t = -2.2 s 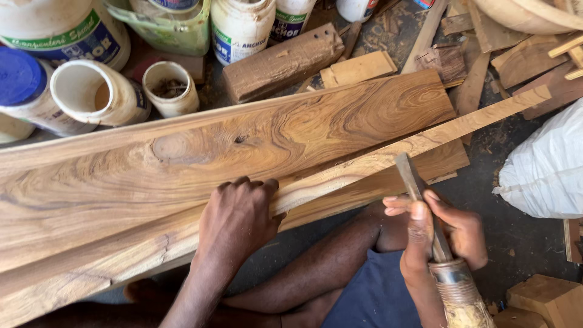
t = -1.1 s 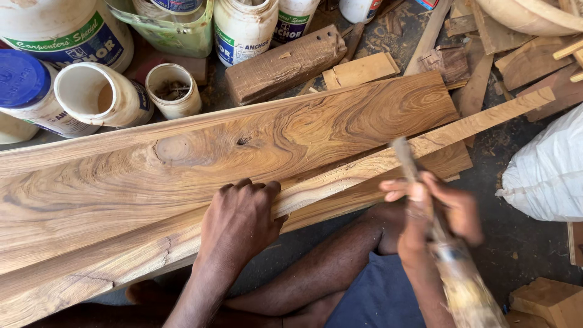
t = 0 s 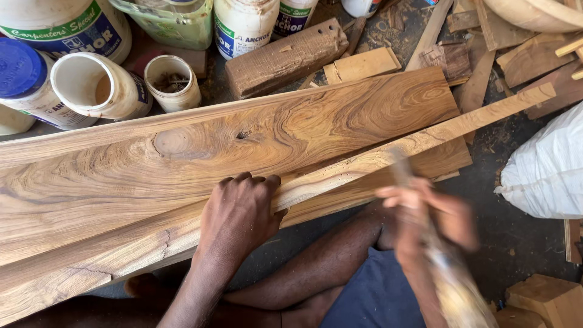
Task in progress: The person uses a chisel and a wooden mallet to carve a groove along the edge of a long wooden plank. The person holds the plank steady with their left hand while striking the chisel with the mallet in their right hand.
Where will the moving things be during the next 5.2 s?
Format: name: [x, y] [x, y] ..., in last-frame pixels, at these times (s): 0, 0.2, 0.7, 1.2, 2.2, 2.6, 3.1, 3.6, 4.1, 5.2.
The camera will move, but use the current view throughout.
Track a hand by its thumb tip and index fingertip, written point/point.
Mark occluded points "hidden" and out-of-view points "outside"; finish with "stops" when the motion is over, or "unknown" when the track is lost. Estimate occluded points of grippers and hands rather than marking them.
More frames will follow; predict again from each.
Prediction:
chisel with wooden handle: [441, 260] [426, 248] [453, 269] [432, 251] [430, 251] [431, 248] [433, 252] [437, 256] [438, 257] [444, 259]
left hand: [274, 212]/[270, 186] [272, 210]/[269, 188] [267, 208]/[266, 191] [264, 207]/[263, 191] [268, 209]/[268, 191] [273, 214]/[265, 193] [266, 212]/[264, 197] [267, 212]/[265, 191] [261, 208]/[263, 191] [274, 216]/[266, 188]
right hand: [416, 194]/[397, 189] [376, 193]/[380, 181] [426, 204]/[437, 192] [380, 204]/[382, 190] [373, 189]/[373, 176] [375, 191]/[377, 173] [383, 195]/[386, 180] [408, 178]/[399, 171] [391, 188]/[385, 179] [387, 192]/[393, 176]

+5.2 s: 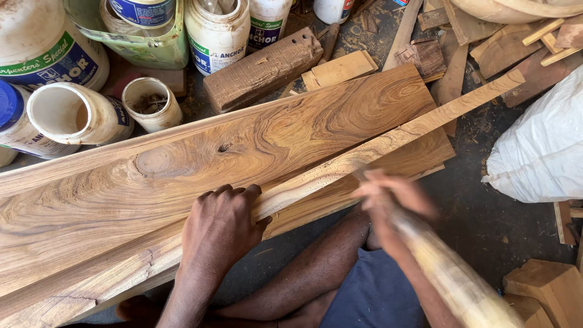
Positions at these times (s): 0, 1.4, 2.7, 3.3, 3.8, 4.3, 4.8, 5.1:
chisel with wooden handle: [428, 251] [437, 244] [437, 247] [435, 241] [436, 238] [436, 241] [444, 245] [404, 272]
left hand: [262, 221]/[253, 194] [251, 213]/[250, 196] [248, 214]/[251, 195] [253, 215]/[252, 196] [257, 219]/[252, 197] [260, 217]/[252, 197] [258, 213]/[252, 196] [259, 222]/[251, 202]
right hand: [370, 189]/[375, 173] [400, 179]/[403, 164] [369, 182]/[370, 170] [392, 157]/[372, 171] [369, 176]/[367, 165] [375, 172]/[376, 159] [408, 179]/[415, 166] [393, 222]/[399, 213]

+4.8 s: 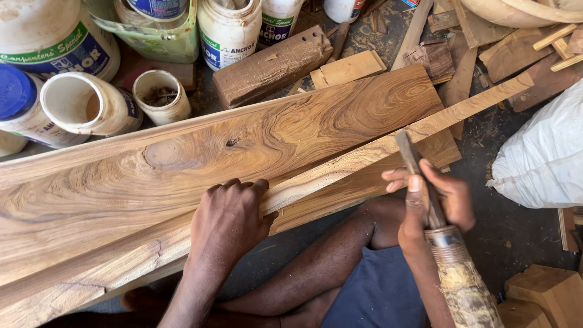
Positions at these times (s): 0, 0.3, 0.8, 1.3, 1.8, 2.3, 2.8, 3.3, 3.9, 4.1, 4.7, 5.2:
chisel with wooden handle: [446, 246] [406, 273] [398, 263] [361, 280] [473, 261] [462, 259] [451, 263] [412, 280] [416, 286] [427, 280] [414, 262] [457, 268]
long wooden plank with pale edge: [273, 198] [270, 203] [278, 197] [283, 196] [282, 198] [284, 198] [287, 198] [288, 200] [312, 195] [311, 192] [315, 198] [313, 199]
left hand: [262, 211]/[257, 193] [263, 219]/[255, 200] [242, 238]/[227, 210] [264, 226]/[247, 203] [268, 225]/[254, 195] [264, 225]/[250, 198] [264, 226]/[254, 198] [270, 231]/[261, 196] [268, 244]/[255, 211] [268, 240]/[251, 212] [279, 233]/[261, 191] [279, 232]/[258, 199]
right hand: [412, 180]/[420, 167] [396, 223]/[402, 213] [379, 213]/[387, 202] [337, 230]/[345, 220] [422, 195]/[426, 191] [419, 196]/[427, 186] [404, 201]/[409, 192] [370, 240]/[371, 236] [382, 255]/[385, 251] [384, 233]/[395, 233] [365, 221]/[372, 221] [385, 218]/[398, 214]

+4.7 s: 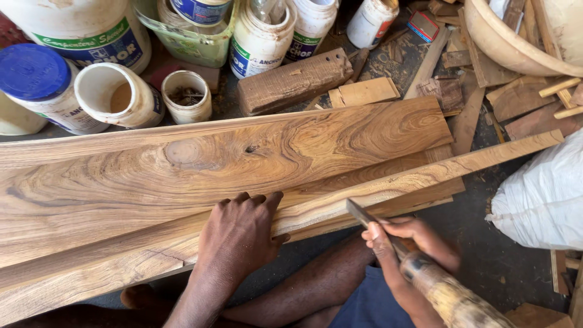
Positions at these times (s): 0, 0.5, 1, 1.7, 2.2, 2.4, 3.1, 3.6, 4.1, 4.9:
chisel with wooden handle: [424, 275] [466, 284] [433, 276] [411, 266] [417, 267] [400, 270] [429, 275] [406, 261] [405, 264] [407, 273]
left hand: [289, 237]/[276, 194] [289, 235]/[271, 202] [280, 237]/[265, 213] [271, 228]/[263, 213] [278, 234]/[261, 220] [275, 234]/[265, 215] [275, 232]/[265, 215] [278, 234]/[265, 217] [283, 231]/[269, 210] [277, 235]/[266, 213]
right hand: [377, 231]/[384, 232] [398, 230]/[410, 228] [389, 242]/[400, 236] [367, 232]/[371, 220] [381, 232]/[383, 225] [372, 215]/[365, 215] [388, 225]/[398, 216] [374, 220]/[374, 211] [366, 222]/[376, 215] [374, 238]/[382, 225]

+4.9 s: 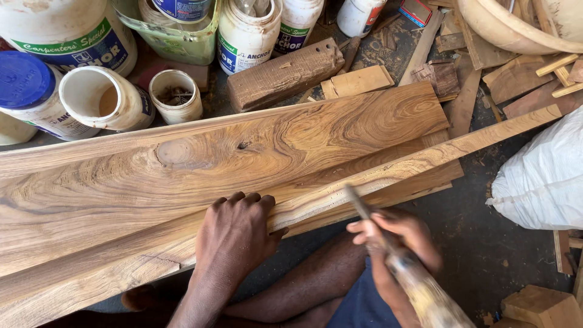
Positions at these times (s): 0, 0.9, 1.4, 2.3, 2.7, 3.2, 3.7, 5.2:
chisel with wooden handle: [406, 269] [444, 294] [408, 273] [418, 266] [419, 262] [420, 270] [407, 259] [413, 269]
right hand: [372, 234]/[380, 221] [406, 227]/[401, 220] [392, 214]/[380, 216] [378, 223]/[378, 218] [381, 216]/[389, 205] [384, 220]/[396, 211] [368, 216]/[375, 202] [378, 229]/[385, 213]

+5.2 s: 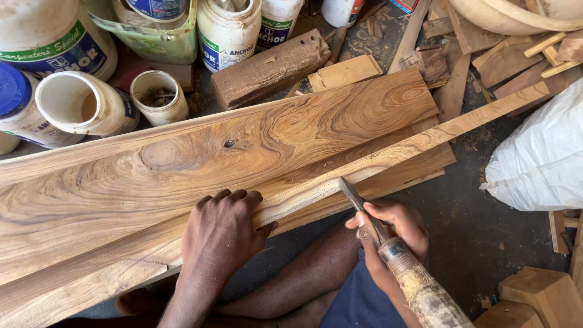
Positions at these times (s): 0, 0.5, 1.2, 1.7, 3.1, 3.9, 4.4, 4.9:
chisel with wooden handle: [401, 261] [420, 258] [415, 257] [427, 260] [425, 256] [425, 275] [411, 260] [423, 258]
right hand: [364, 223]/[371, 207] [378, 214]/[375, 209] [365, 213]/[371, 198] [384, 215]/[386, 204] [388, 205]/[397, 192] [385, 222]/[395, 208] [369, 215]/[375, 204] [386, 209]/[395, 196]

